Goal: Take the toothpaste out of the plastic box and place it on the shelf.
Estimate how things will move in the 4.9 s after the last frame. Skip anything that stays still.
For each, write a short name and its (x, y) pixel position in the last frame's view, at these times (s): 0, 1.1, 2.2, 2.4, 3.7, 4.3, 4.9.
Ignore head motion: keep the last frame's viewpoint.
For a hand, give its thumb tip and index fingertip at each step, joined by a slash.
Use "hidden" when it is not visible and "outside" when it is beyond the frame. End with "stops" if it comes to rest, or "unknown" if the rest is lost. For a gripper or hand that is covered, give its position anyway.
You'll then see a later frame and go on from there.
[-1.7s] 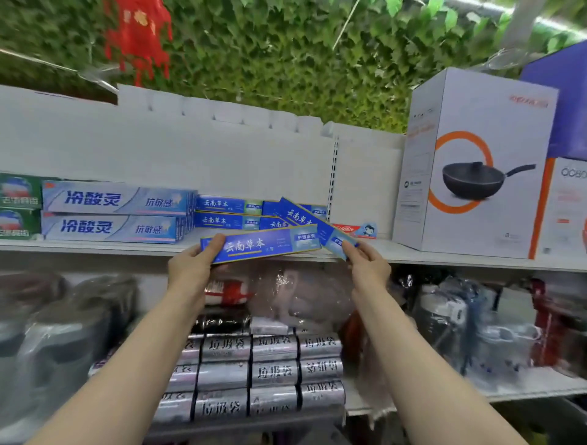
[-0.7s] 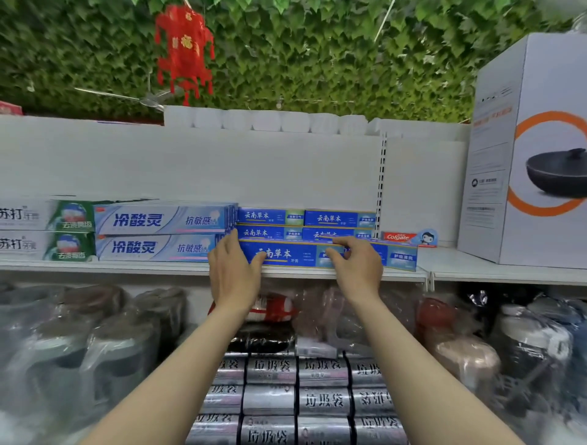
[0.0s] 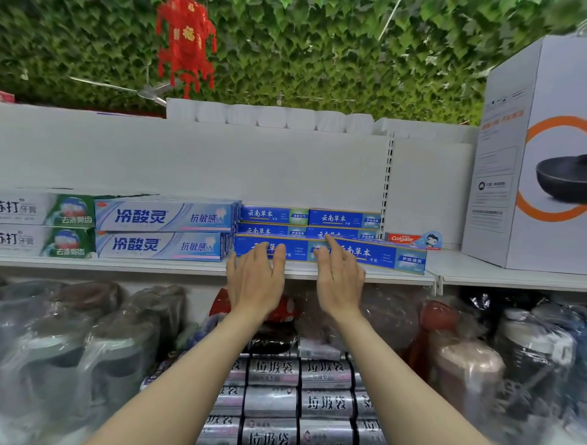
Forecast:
blue toothpaste box: (369, 254) (382, 249) (281, 249) (278, 248) hidden hidden hidden
left hand: (280, 244)/(270, 248) (333, 251)/(327, 255) (273, 256)/(258, 251) (275, 255)/(258, 248) outside outside outside
right hand: (326, 249)/(326, 233) (416, 256)/(420, 244) (320, 248)/(323, 235) (315, 251)/(316, 238) outside outside outside

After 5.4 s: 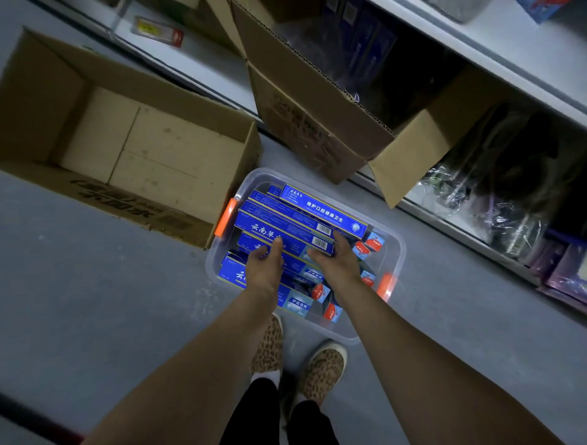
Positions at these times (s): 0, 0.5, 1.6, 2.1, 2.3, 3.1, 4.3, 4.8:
blue toothpaste box: (266, 285) (266, 285) (269, 288) (276, 291) (282, 293) (288, 299) hidden hidden
blue toothpaste box: (280, 233) (280, 234) (292, 234) (298, 237) (298, 239) (313, 252) hidden hidden
left hand: (279, 237)/(274, 248) (263, 250)/(266, 263) (246, 257)/(224, 261) (258, 267)/(236, 272) (260, 267)/(240, 277) (268, 289)/(246, 295) unknown
right hand: (302, 249)/(323, 231) (323, 254)/(328, 245) (315, 249)/(322, 255) (322, 253)/(328, 258) (323, 257)/(328, 264) (339, 273)/(344, 276) unknown

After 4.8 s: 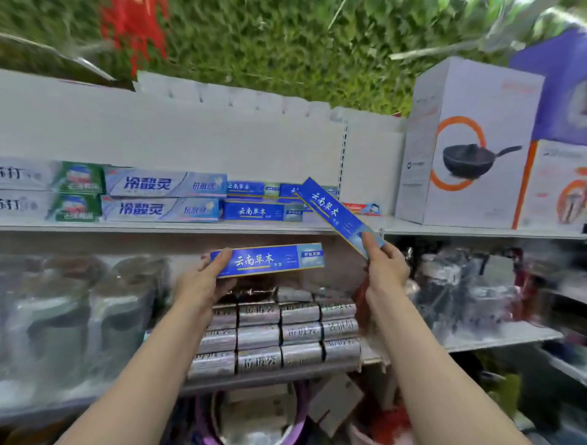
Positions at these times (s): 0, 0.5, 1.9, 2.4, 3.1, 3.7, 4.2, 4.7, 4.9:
blue toothpaste box: (268, 260) (288, 215) (270, 208) (271, 209) (271, 209) hidden hidden hidden hidden
blue toothpaste box: (338, 217) (340, 209) (337, 211) (335, 214) (330, 192) (267, 218) (255, 215) (252, 211) (252, 211)
left hand: (228, 252)/(226, 255) (257, 209)/(249, 214) (268, 202)/(258, 207) (311, 206)/(308, 215) (297, 211)/(285, 206) (268, 216)/(259, 216) (269, 210)/(252, 214) (255, 210)/(246, 210) (205, 225)/(202, 226)
right hand: (363, 231)/(368, 241) (359, 208)/(371, 211) (308, 206)/(303, 201) (356, 206)/(364, 202) (361, 206)/(364, 197) (314, 210)/(313, 199) (291, 207)/(293, 197) (277, 214)/(271, 207) (246, 226)/(237, 219)

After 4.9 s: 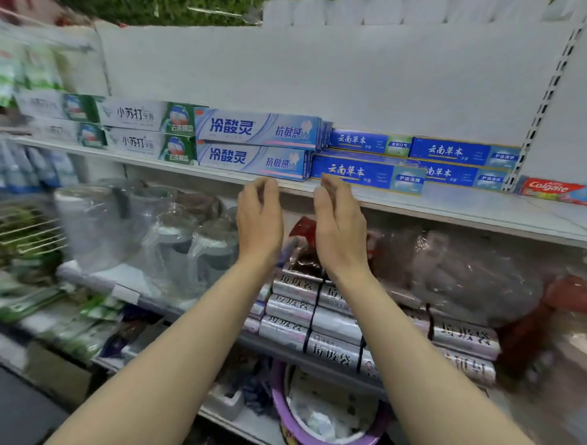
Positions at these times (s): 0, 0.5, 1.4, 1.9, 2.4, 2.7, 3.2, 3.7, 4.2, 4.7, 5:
blue toothpaste box: hidden hidden outside outside outside outside outside outside (149, 437) (317, 268) (385, 209)
blue toothpaste box: hidden hidden outside outside outside outside outside outside (208, 385) (456, 193) (538, 154)
left hand: (273, 181)/(274, 183) (151, 288)/(155, 303) outside outside outside outside outside outside (153, 422)/(150, 431) (321, 261)/(318, 260) (392, 198)/(383, 200)
right hand: (319, 190)/(317, 179) (186, 286)/(183, 290) outside outside outside outside outside outside (229, 424)/(231, 425) (476, 261)/(477, 262) (562, 206)/(563, 210)

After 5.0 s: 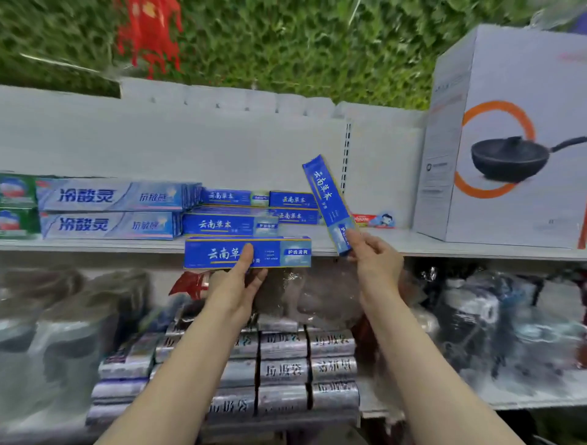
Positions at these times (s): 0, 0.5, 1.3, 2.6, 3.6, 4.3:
blue toothpaste box: (248, 253) (252, 239) (240, 224) (234, 226) (234, 226) hidden
blue toothpaste box: (330, 204) (316, 221) (321, 230) (320, 227) (277, 209) (230, 229)
left hand: (249, 245)/(246, 247) (252, 232)/(250, 245) (231, 219)/(204, 229) (296, 204)/(295, 211) (260, 216)/(246, 205) (229, 224)/(223, 224)
right hand: (349, 234)/(353, 236) (339, 220)/(352, 219) (286, 219)/(293, 212) (337, 210)/(347, 202) (313, 211)/(320, 198) (276, 221)/(288, 208)

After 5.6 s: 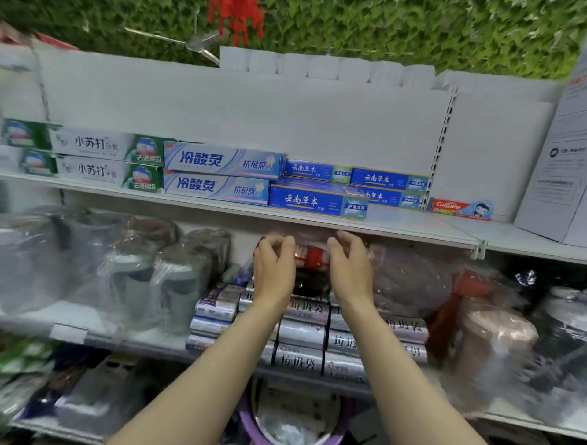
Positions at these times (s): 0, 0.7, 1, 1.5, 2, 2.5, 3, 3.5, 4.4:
left hand: (291, 236)/(288, 243) (186, 400)/(189, 413) (139, 432)/(139, 444) outside outside outside outside outside outside
right hand: (332, 238)/(334, 232) (227, 396)/(225, 401) (166, 430)/(170, 440) outside outside outside outside outside outside

